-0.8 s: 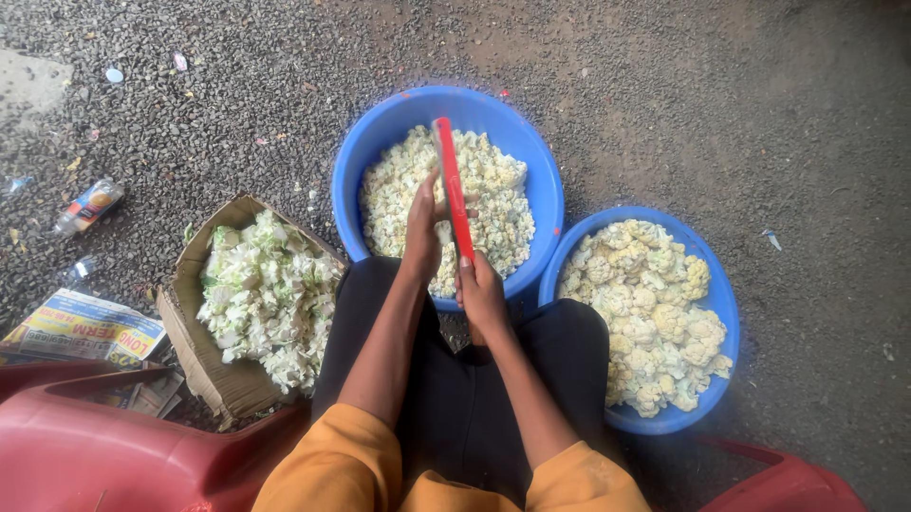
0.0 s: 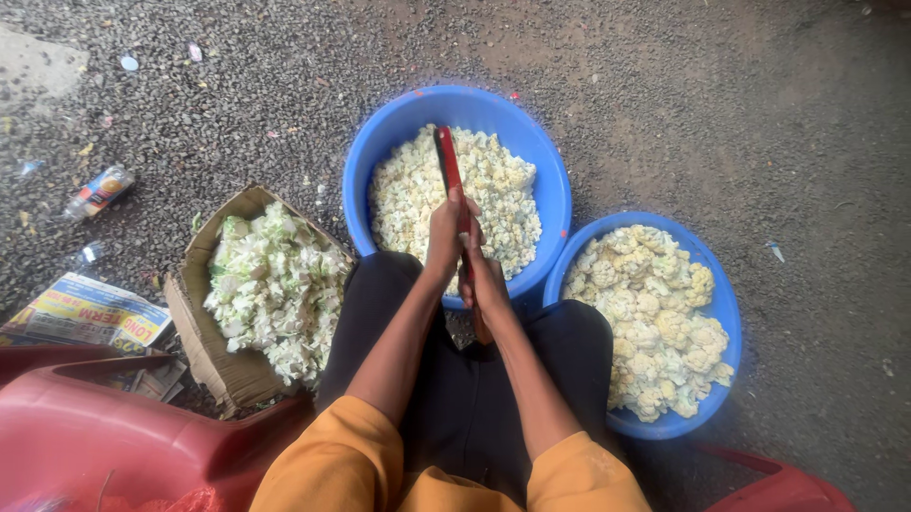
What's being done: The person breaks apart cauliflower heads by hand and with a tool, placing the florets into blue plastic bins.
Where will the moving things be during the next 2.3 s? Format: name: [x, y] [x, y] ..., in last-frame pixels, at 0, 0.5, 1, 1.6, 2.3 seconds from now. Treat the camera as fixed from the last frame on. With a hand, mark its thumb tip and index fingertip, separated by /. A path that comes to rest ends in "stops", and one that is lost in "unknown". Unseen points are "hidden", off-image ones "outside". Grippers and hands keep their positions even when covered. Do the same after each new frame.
red-handled cutting tool: [454, 199] [400, 171] [489, 174] [435, 190] [448, 191]
left hand: [451, 193]/[476, 217] [440, 186]/[454, 197] [446, 187]/[427, 148] [408, 176]/[463, 197] [433, 194]/[422, 165]
right hand: [477, 240]/[468, 276] [405, 270]/[406, 259] [487, 248]/[475, 255] [450, 255]/[452, 248] [468, 254]/[472, 258]

